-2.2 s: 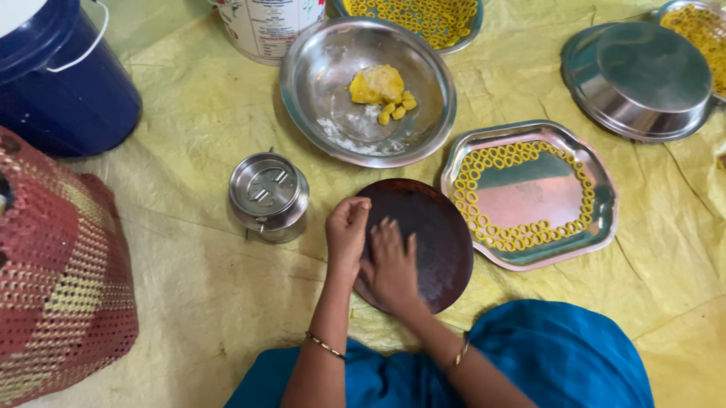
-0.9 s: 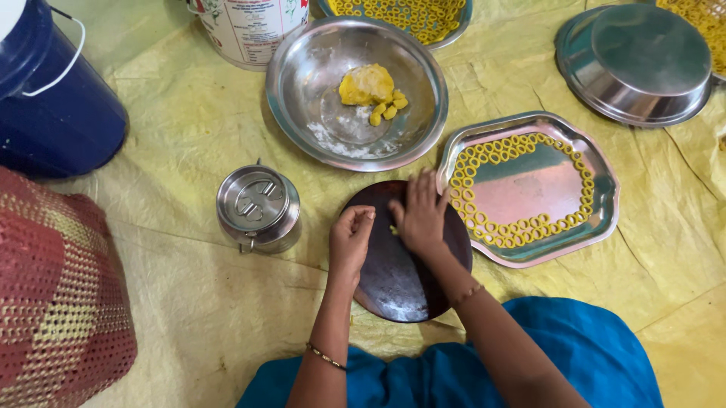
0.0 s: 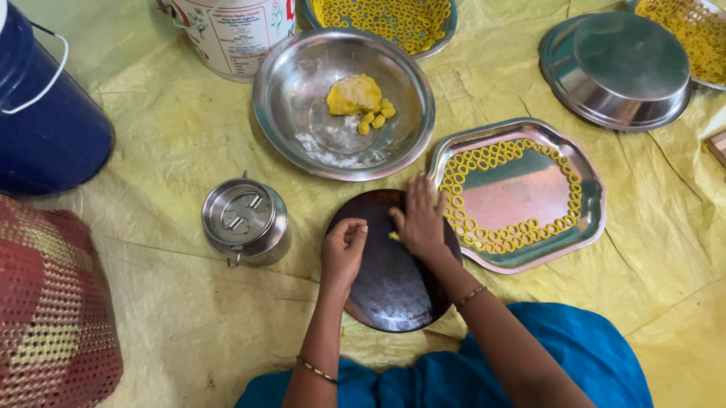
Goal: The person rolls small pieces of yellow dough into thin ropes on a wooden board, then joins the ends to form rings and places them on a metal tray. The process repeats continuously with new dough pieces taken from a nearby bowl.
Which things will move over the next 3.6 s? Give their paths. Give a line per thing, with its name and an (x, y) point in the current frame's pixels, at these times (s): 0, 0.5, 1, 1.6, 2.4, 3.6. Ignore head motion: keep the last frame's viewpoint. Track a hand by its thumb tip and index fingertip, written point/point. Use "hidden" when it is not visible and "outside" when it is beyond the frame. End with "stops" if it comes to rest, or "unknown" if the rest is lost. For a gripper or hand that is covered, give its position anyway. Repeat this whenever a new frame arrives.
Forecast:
yellow dough rope: (403, 238) (405, 291) hidden hidden (404, 271) (383, 247)
right hand: (388, 207)/(412, 175) (356, 317)/(371, 268) (351, 262)/(348, 225) (350, 258)/(340, 224) (349, 298)/(345, 258) (360, 227)/(363, 191)

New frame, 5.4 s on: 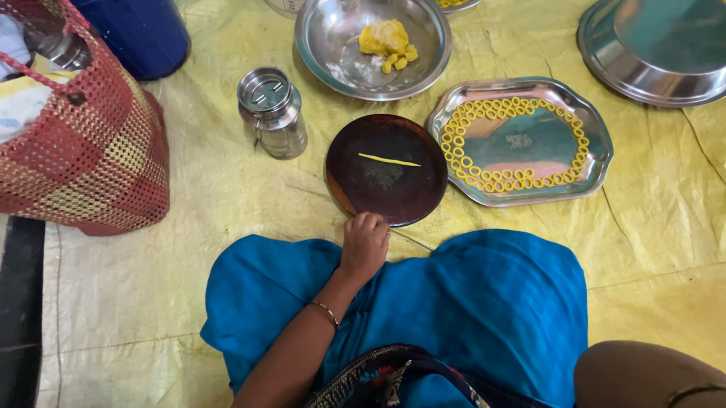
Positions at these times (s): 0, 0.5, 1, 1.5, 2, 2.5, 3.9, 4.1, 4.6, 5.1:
yellow dough rope: (389, 160) (389, 160) (389, 160) (389, 160) (390, 167) (392, 175) (389, 186) (388, 189) (390, 219) (393, 188)
round dark wooden board: (386, 170) (386, 170) (386, 170) (386, 170) (388, 176) (393, 188) (387, 195) stops
left hand: (389, 236)/(388, 229) (393, 236)/(391, 232) (394, 237)/(392, 232) (392, 230)/(390, 224) (347, 182)/(326, 161) (375, 188)/(342, 159) (428, 163)/(407, 130) (437, 177)/(418, 141) (435, 247)/(423, 201) (442, 175)/(423, 138)

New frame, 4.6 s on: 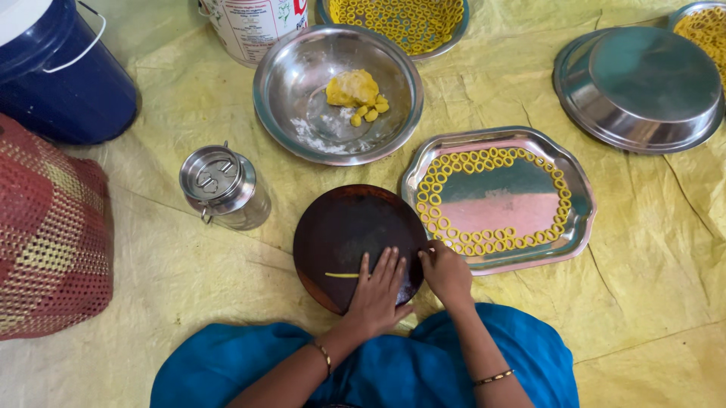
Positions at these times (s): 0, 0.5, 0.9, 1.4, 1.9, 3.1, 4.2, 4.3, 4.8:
yellow dough rope: (365, 277) (368, 239) (368, 274) (369, 240) (368, 272) (365, 278) (366, 269) (366, 259) (367, 273)
left hand: (415, 307)/(400, 256) (420, 225)/(398, 185) (421, 307)/(409, 256) (420, 218)/(397, 180) (413, 298)/(403, 250) (398, 297)/(388, 252) (428, 278)/(420, 233) (429, 252)/(415, 210) (430, 296)/(425, 251)
right hand: (423, 252)/(428, 245) (432, 249)/(436, 241) (431, 244)/(437, 237) (430, 246)/(434, 242) (424, 247)/(428, 243) (425, 245)/(428, 243) (447, 235)/(457, 226) stops

